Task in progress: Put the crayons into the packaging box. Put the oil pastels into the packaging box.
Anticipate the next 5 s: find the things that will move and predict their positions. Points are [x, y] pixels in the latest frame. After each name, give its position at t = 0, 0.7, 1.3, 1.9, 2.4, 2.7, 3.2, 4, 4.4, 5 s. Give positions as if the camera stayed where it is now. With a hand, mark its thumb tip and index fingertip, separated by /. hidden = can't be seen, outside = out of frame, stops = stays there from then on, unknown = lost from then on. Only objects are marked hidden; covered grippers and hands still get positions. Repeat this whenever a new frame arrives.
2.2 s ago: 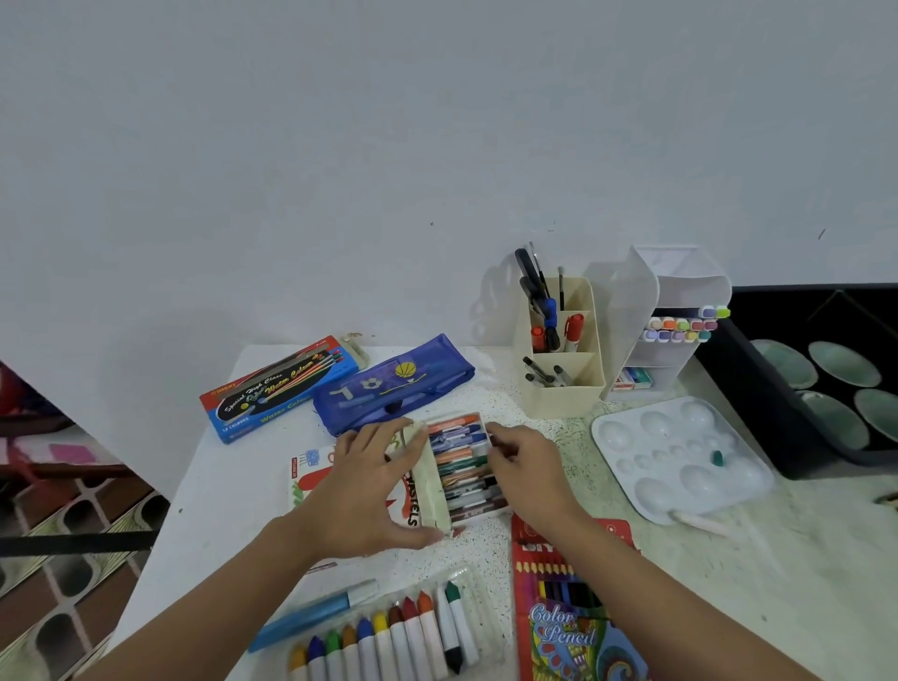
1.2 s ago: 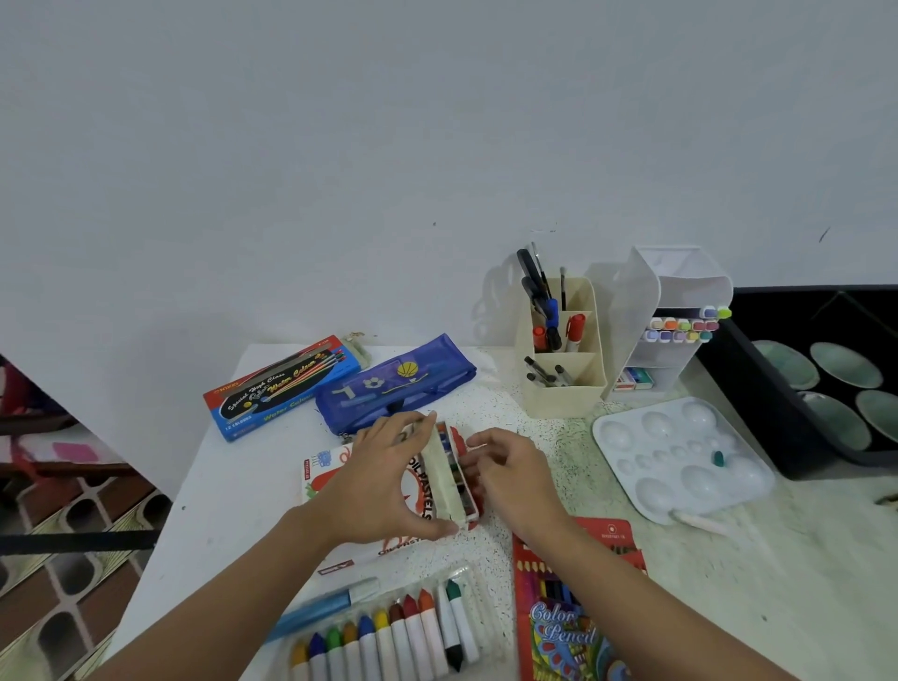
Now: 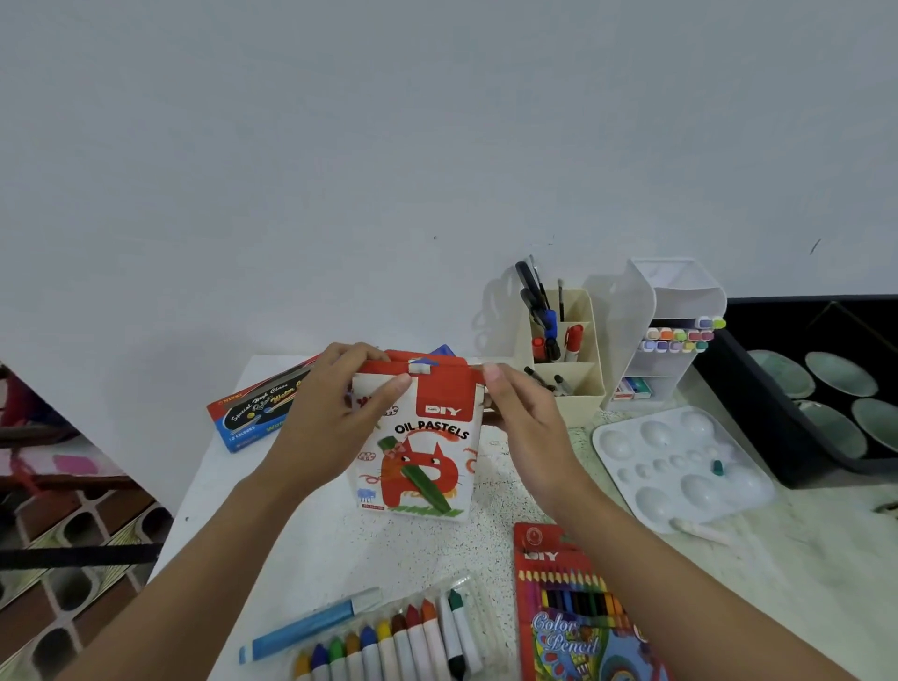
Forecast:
oil pastels cardboard box: [417, 438] [413, 443] [415, 443] [415, 441] [529, 486] [504, 505] [459, 486] stops
dark green colored pencil: hidden hidden hidden hidden outside outside outside outside outside [882, 536]
left hand: [401, 376]/[392, 365] [396, 395]/[411, 386] [394, 407]/[409, 386] [387, 390]/[372, 358] [492, 392]/[476, 395] [500, 411]/[501, 408] [467, 429]/[441, 401] [747, 501]/[759, 511] outside [805, 512]/[812, 518]
right hand: [486, 369]/[455, 376] [455, 398]/[449, 405] [460, 398]/[453, 393] [463, 383]/[472, 387] [582, 380]/[578, 396] [587, 452]/[587, 453] [507, 499]/[511, 456] [894, 511]/[895, 524] outside [892, 537]/[859, 530]

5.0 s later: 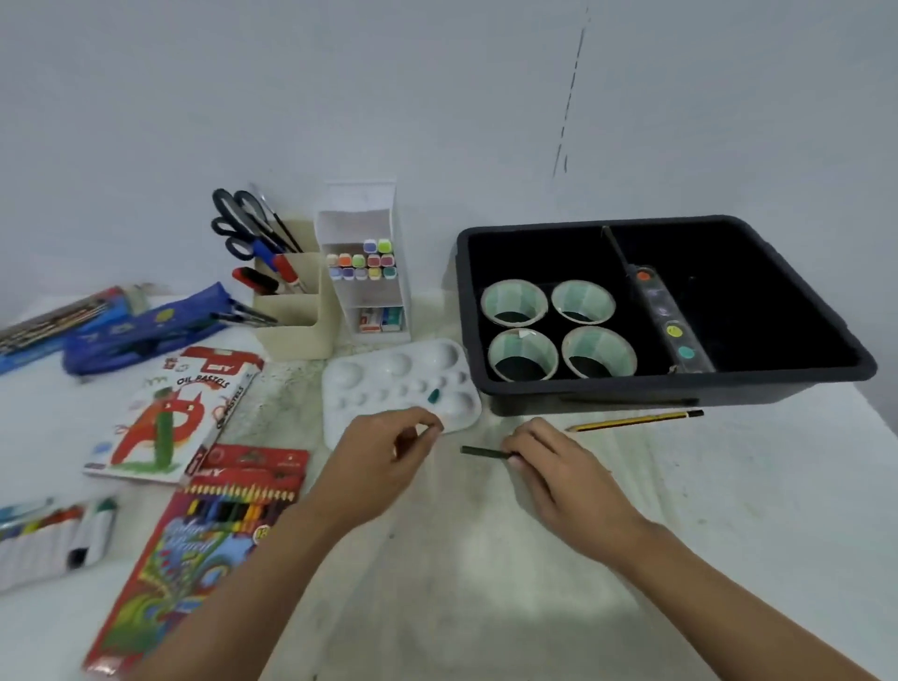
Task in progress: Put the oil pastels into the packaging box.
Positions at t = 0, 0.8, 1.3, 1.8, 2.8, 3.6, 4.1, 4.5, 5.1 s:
red color pencil box: [196, 555] [205, 569] [281, 583] [279, 580] [276, 577] [284, 579] [285, 581] [277, 547] [280, 547]
dark green colored pencil: [508, 455] [309, 471] [359, 453] [356, 416] [320, 435] hidden hidden hidden hidden
left hand: [433, 432]/[440, 438] [227, 496]/[246, 458] [291, 510]/[303, 474] [278, 485]/[277, 487] [278, 520]/[265, 489] [283, 515]/[260, 486] [281, 515]/[259, 486] [278, 474]/[264, 445] [316, 483]/[330, 450]
right hand: [515, 456]/[502, 450] [253, 506]/[269, 472] [345, 462]/[347, 462] [332, 462]/[311, 489] [302, 420]/[324, 380] [260, 495]/[292, 475] [270, 531]/[280, 483] [299, 455]/[301, 434] [434, 421]/[437, 417]

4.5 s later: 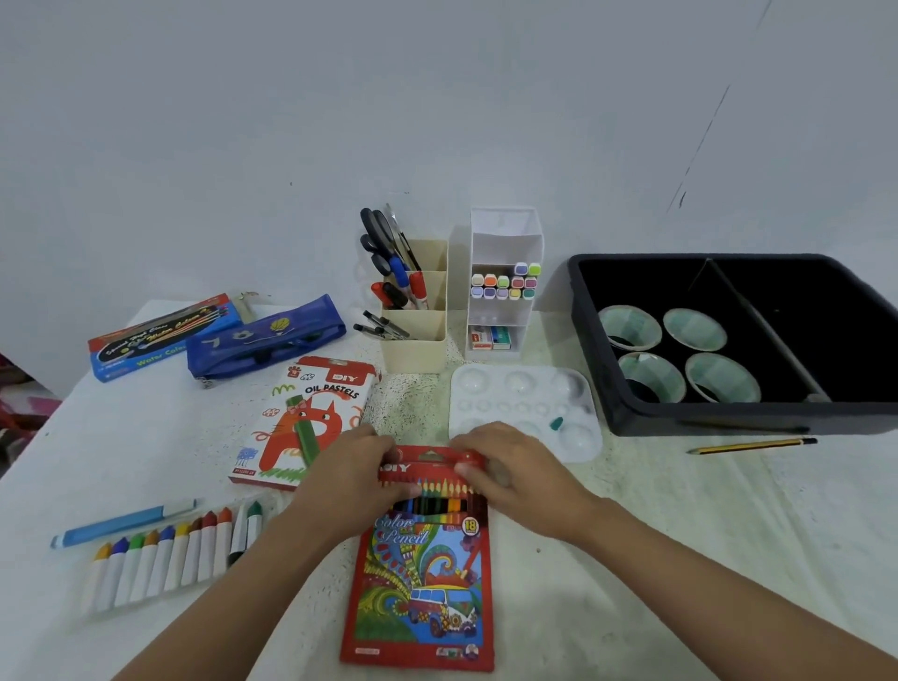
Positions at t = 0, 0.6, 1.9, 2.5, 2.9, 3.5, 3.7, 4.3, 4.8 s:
oil pastels cardboard box: [306, 421] [306, 421] [306, 421] [311, 421] [295, 420] [288, 408] [283, 404] [263, 409] [204, 420]
white tray of oil pastels: hidden hidden hidden hidden hidden hidden hidden [355, 401] [326, 410]
red color pencil box: [424, 556] [422, 557] [425, 554] [427, 531] stops
small green oil pastel: [556, 423] [556, 427] [533, 419] hidden hidden [390, 434] stops
left hand: [425, 483]/[402, 454] [466, 494]/[469, 462] [435, 467]/[442, 451] [364, 423]/[325, 367] [308, 463]/[335, 383] [293, 463]/[337, 380] [294, 458]/[330, 366] [291, 455]/[329, 356] [237, 465]/[281, 382]
right hand: [457, 465]/[449, 445] [556, 438]/[559, 434] [533, 427]/[526, 423] [414, 419]/[407, 415] [390, 381]/[384, 385] [337, 380]/[357, 386] [335, 369]/[334, 379] [365, 392]/[361, 379] [354, 395]/[368, 390]

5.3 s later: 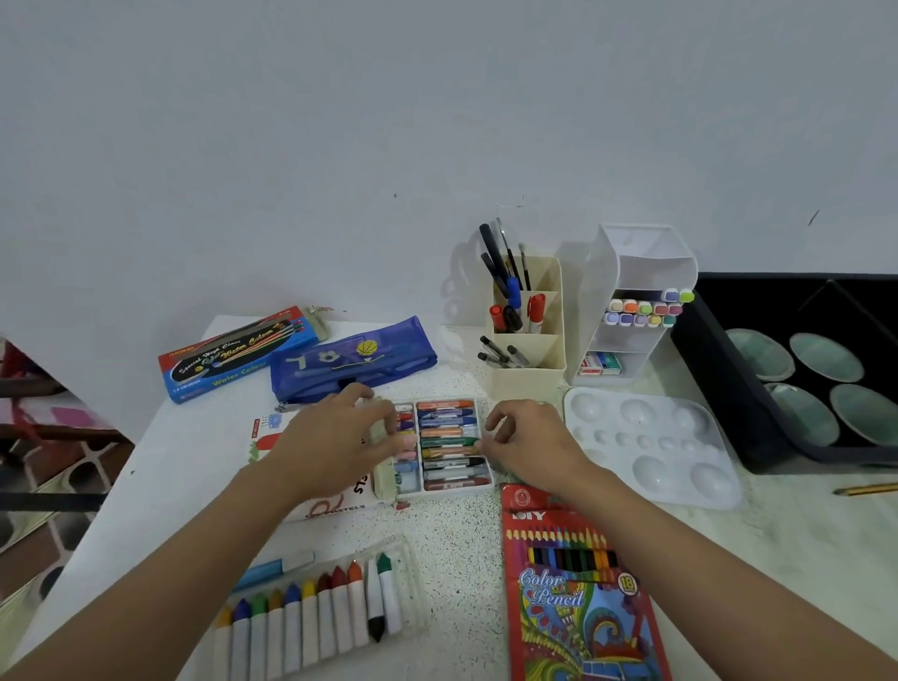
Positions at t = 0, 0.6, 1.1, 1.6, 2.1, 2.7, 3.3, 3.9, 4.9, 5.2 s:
small green oil pastel: [525, 477] [525, 477] [519, 473] [453, 447] [436, 466] [418, 486] stops
left hand: [414, 439]/[397, 429] [397, 460]/[390, 430] [389, 474]/[391, 432] [372, 474]/[389, 434] [374, 488]/[391, 443] [375, 492]/[393, 444] [374, 512]/[396, 429] stops
right hand: [476, 441]/[484, 435] [517, 424]/[510, 432] [514, 478]/[513, 471] [454, 450]/[451, 447] [443, 469]/[438, 459] [427, 488]/[417, 487] [486, 431]/[464, 426] [470, 431]/[471, 415] [410, 489]/[413, 479] [414, 490]/[409, 477]

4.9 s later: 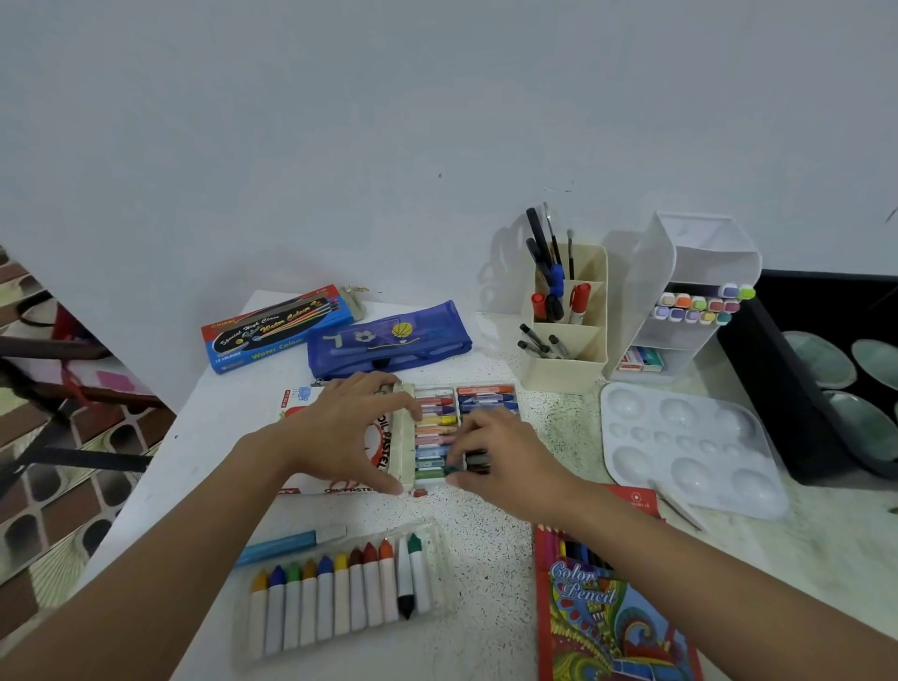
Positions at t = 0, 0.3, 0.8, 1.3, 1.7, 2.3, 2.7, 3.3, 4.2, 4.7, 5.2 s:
oil pastels cardboard box: [342, 440] [343, 440] [344, 440] [345, 440] [346, 438] [347, 439] [347, 439] [398, 443] [436, 444] [431, 438] [484, 389]
white tray of oil pastels: [457, 433] [457, 433] [457, 433] [457, 433] [457, 433] [457, 433] [464, 433] [484, 438] hidden hidden hidden
left hand: [406, 488]/[425, 416] [405, 488]/[425, 418] [406, 489]/[429, 418] [407, 487]/[430, 413] [407, 488]/[431, 416] [408, 488]/[431, 418] [409, 487]/[431, 398] [471, 484]/[478, 395] [489, 458]/[498, 412] [472, 416]/[456, 372] [490, 342]/[490, 329]
right hand: [443, 473]/[445, 463] [446, 474]/[441, 461] [455, 488]/[448, 480] [461, 482]/[461, 481] [456, 480]/[458, 484] [453, 463]/[459, 470] [495, 408]/[505, 388] [505, 424]/[494, 410] [522, 410]/[511, 411] [482, 430]/[493, 399] [509, 354]/[505, 321]

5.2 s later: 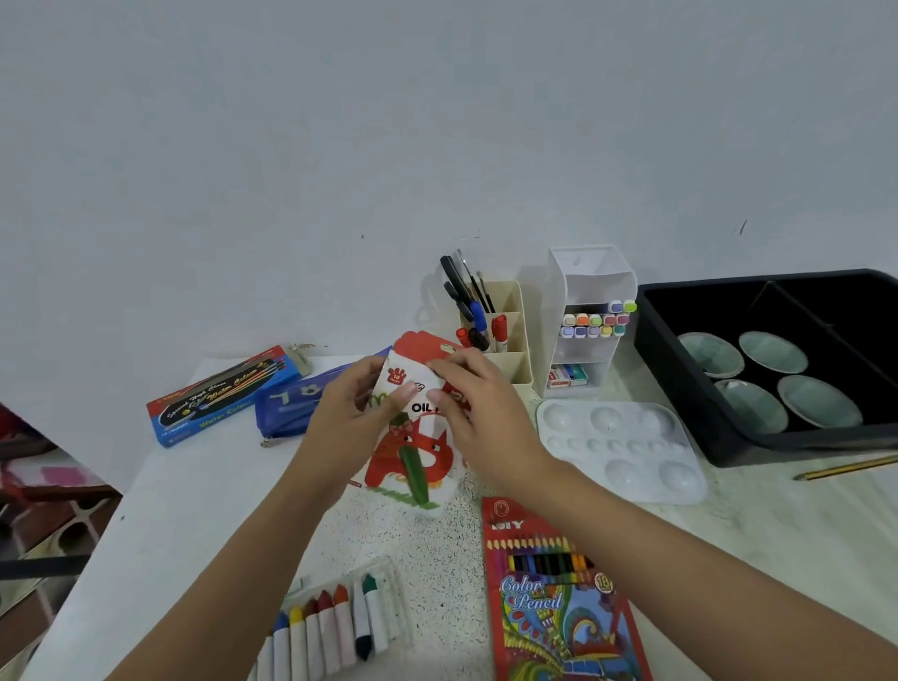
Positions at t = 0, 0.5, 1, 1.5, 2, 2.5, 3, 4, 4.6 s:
oil pastels cardboard box: [410, 421] [389, 442] [399, 444] [500, 507] [564, 630] [560, 640] stops
white crayon: [614, 505] [614, 505] [614, 505] hidden hidden hidden [598, 489] [393, 572] [396, 583]
left hand: [411, 379]/[411, 367] [343, 382]/[363, 378] [369, 418]/[369, 387] [455, 410]/[449, 415] [508, 518]/[505, 515] [508, 535]/[502, 526] [512, 535]/[502, 526] [378, 622]/[380, 545] [360, 555]/[376, 549]
right hand: [432, 387]/[427, 358] [404, 413]/[393, 389] [443, 406]/[437, 387] [528, 418]/[534, 415] [559, 519]/[568, 520] [601, 507]/[599, 497] [604, 496]/[601, 486] [387, 562]/[386, 547] [389, 574]/[390, 544]

